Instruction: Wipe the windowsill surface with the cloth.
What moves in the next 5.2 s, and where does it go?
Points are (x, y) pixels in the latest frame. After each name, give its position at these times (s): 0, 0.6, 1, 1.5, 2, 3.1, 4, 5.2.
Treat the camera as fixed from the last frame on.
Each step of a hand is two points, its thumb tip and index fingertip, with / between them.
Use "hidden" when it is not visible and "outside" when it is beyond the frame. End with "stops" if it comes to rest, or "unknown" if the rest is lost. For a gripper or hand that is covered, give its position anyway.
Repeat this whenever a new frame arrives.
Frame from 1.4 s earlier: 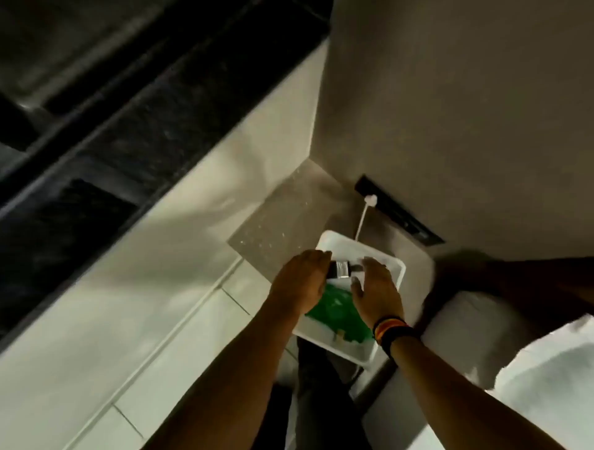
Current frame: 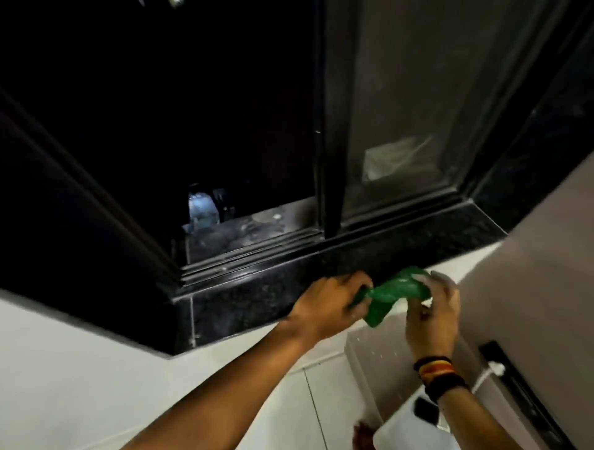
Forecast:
green cloth: (394, 293) (288, 245) (231, 264) (236, 254) (207, 267) (385, 254) (391, 249) (321, 272)
left hand: (368, 297)/(369, 281) (249, 323)/(247, 282) (252, 329)/(246, 288) (244, 328)/(231, 284) (245, 329)/(231, 287) (246, 331)/(234, 285) (267, 321)/(263, 278) (266, 319)/(258, 281)
right hand: (414, 303)/(416, 279) (275, 268)/(293, 233) (224, 274)/(215, 250) (244, 267)/(223, 256) (222, 274)/(197, 270) (399, 275)/(371, 255) (367, 259)/(367, 239) (303, 281)/(307, 261)

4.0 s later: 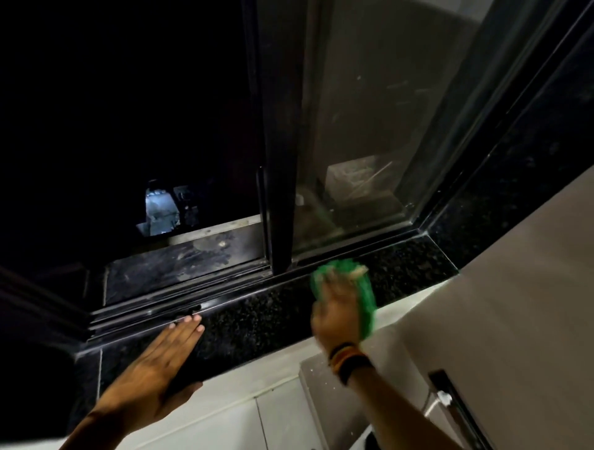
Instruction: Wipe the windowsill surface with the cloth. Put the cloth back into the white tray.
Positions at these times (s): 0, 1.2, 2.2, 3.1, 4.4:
green cloth: (345, 295) (275, 320) (129, 388) (111, 406) outside
left hand: (199, 380)/(198, 325) (197, 380)/(191, 329) (139, 380)/(135, 346) outside/(104, 377) outside
right hand: (320, 303)/(322, 277) (245, 331)/(253, 303) (273, 335)/(261, 313) outside/(140, 426) outside

